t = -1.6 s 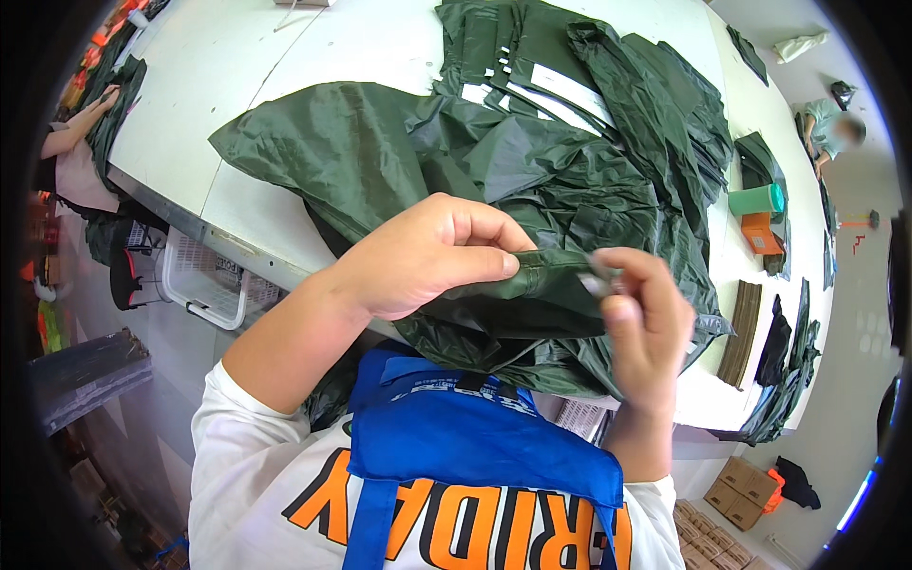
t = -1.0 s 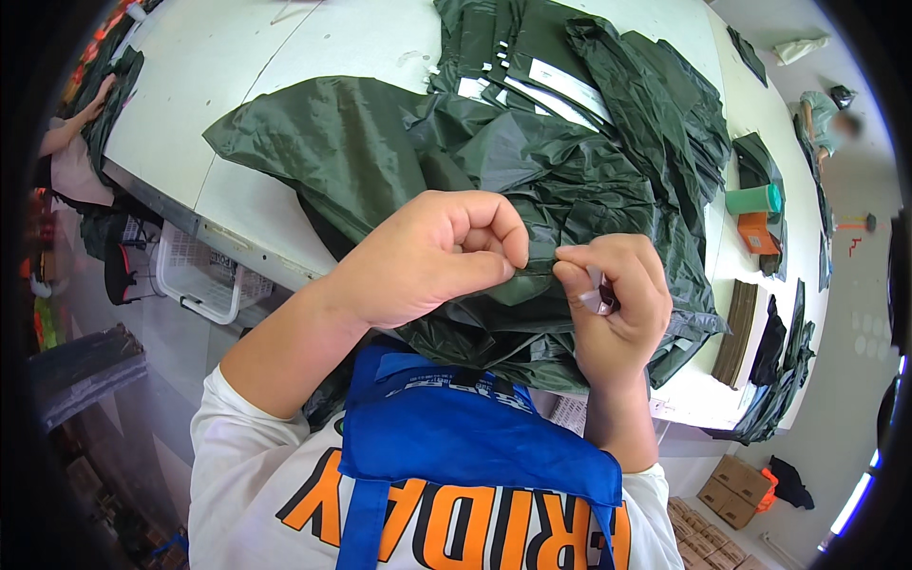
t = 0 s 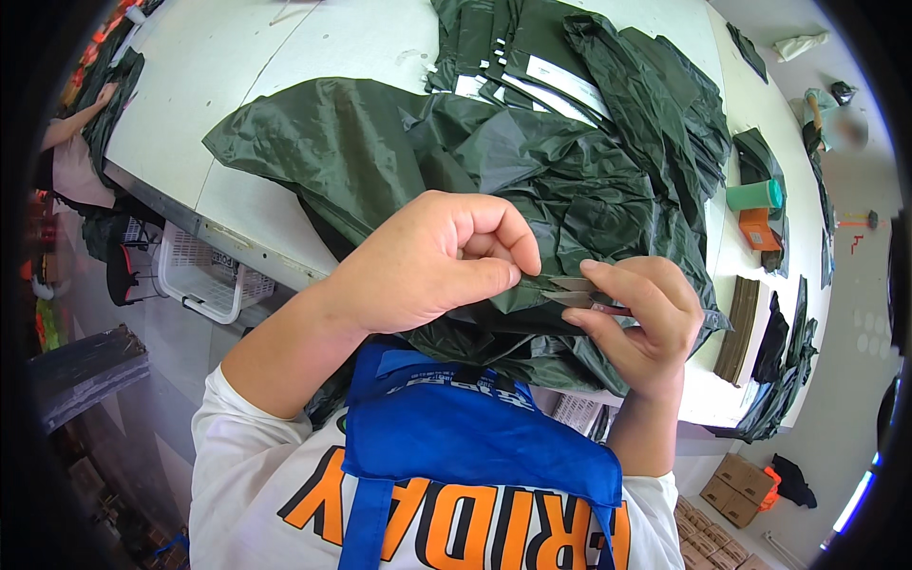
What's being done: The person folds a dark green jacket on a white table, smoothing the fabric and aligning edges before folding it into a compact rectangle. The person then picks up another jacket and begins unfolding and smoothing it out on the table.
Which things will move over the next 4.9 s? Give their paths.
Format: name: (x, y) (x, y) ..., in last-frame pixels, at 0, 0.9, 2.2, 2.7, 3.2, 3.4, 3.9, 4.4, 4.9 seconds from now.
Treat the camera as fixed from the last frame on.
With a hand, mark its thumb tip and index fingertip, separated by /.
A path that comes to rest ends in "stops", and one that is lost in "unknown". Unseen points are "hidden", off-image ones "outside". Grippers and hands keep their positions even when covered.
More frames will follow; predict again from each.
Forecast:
dark green jacket: (499, 178) (528, 229) (431, 195) (477, 194) (475, 160) (452, 205) (392, 193) (468, 194) (453, 193)
small metal thread snips: (581, 294) hidden hidden (434, 214) (505, 176) (526, 174) (597, 239) (620, 264) (593, 256)
left hand: (512, 280)/(524, 268) (304, 195)/(305, 187) (289, 147)/(350, 63) (281, 101)/(370, 62) (412, 247)/(387, 218) (381, 211)/(383, 190) (171, 101)/(185, 76) (406, 233)/(403, 229) (335, 198)/(346, 191)
right hand: (568, 314)/(594, 270) (834, 266)/(824, 240) (532, 192)/(510, 189) (380, 225)/(414, 184) (449, 197)/(477, 208) (525, 185)/(483, 141) (558, 211)/(546, 205) (634, 238)/(619, 223) (615, 230)/(602, 219)

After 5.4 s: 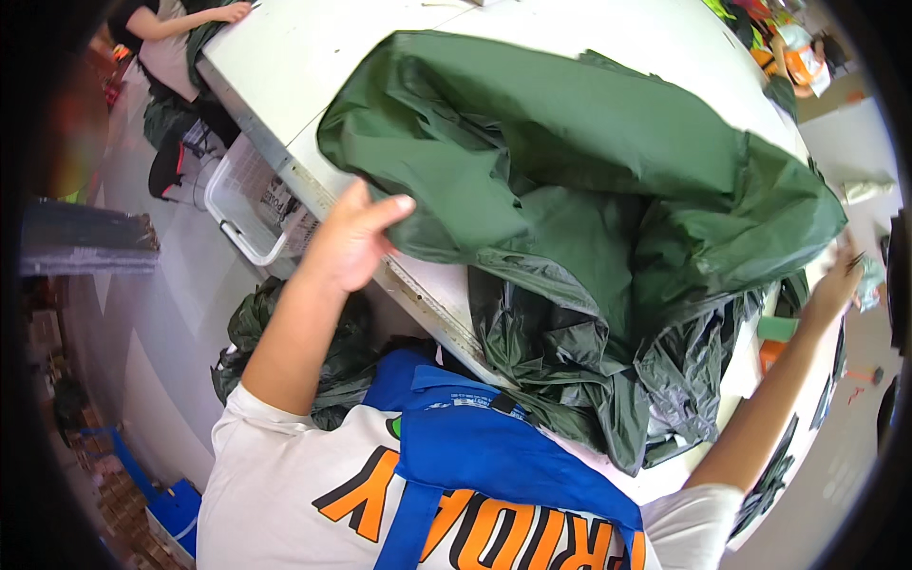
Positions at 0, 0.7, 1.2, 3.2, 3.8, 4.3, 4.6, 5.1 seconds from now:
dark green jacket: (584, 228) (562, 245) (535, 252) (573, 219) (562, 243) (590, 254) (583, 265) (582, 265)
small metal thread snips: (855, 264) (694, 335) (542, 371) (539, 279) (679, 317) (646, 389) (626, 424) (596, 470)
left hand: (409, 190)/(412, 166) (448, 270)/(474, 274) (346, 256)/(344, 184) (510, 282)/(510, 266) (229, 112)/(213, 99) (515, 232)/(521, 191) (485, 239)/(488, 219) (393, 232)/(407, 222)
right hand: (847, 249)/(844, 230) (514, 282)/(515, 272) (532, 374)/(533, 360) (542, 304)/(558, 268) (654, 311)/(653, 302) (622, 363)/(622, 354) (615, 382)/(634, 362) (605, 465)/(606, 458)

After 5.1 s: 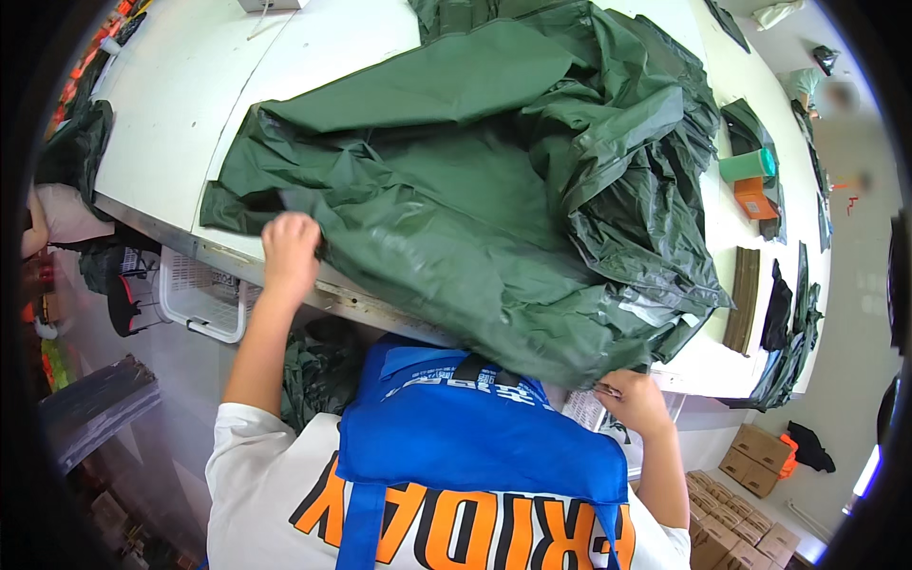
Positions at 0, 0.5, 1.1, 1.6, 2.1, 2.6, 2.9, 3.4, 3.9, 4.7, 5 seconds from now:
dark green jacket: (492, 192) (506, 182) (470, 177) (440, 189) (437, 191) (427, 195) (413, 206) (400, 209) (395, 203) (411, 192) (412, 196)
small metal thread snips: (608, 390) (623, 172) (548, 232) (541, 192) (483, 208) (440, 261) (459, 248) (456, 241) (434, 242) (478, 224) (484, 225)
left hand: (306, 250)/(312, 235) (463, 252)/(473, 227) (514, 250)/(510, 236) (376, 283)/(352, 263) (412, 276)/(397, 268) (413, 294)/(363, 261) (393, 303)/(361, 269) (370, 286)/(352, 264) (391, 278)/(378, 265) (426, 274)/(419, 268) (426, 272)/(418, 267)
right hand: (617, 383)/(614, 375) (592, 172)/(595, 182) (543, 240)/(522, 205) (525, 210)/(521, 200) (475, 231)/(470, 227) (426, 286)/(434, 264) (437, 267)/(448, 263) (429, 272)/(436, 259) (406, 271)/(415, 269) (460, 261)/(456, 248) (463, 264)/(467, 246)

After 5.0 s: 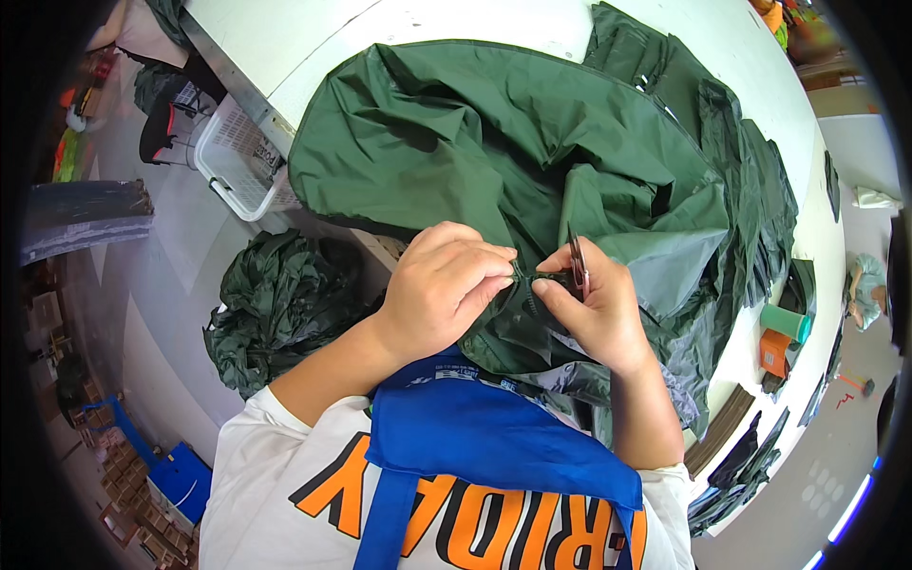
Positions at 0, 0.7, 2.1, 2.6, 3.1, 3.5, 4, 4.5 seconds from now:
dark green jacket: (527, 199) (622, 250) (575, 239) (596, 249) (622, 247) (642, 270) (644, 284) (591, 259)
small metal thread snips: (577, 265) (549, 277) (580, 312) (592, 301) (604, 289) (622, 327) (605, 342) (631, 371)
left hand: (501, 279)/(501, 272) (513, 298)/(515, 289) (538, 324)/(537, 314) (561, 264)/(540, 258) (601, 258)/(576, 259) (646, 282)/(627, 271) (629, 300)/(605, 293) (561, 366)/(578, 344)
right hand: (538, 289)/(550, 274) (542, 293)/(557, 285) (557, 304)/(566, 302) (573, 330)/(573, 315) (572, 287)/(578, 291) (601, 313)/(604, 329) (585, 338)/(592, 347) (592, 364)/(607, 347)

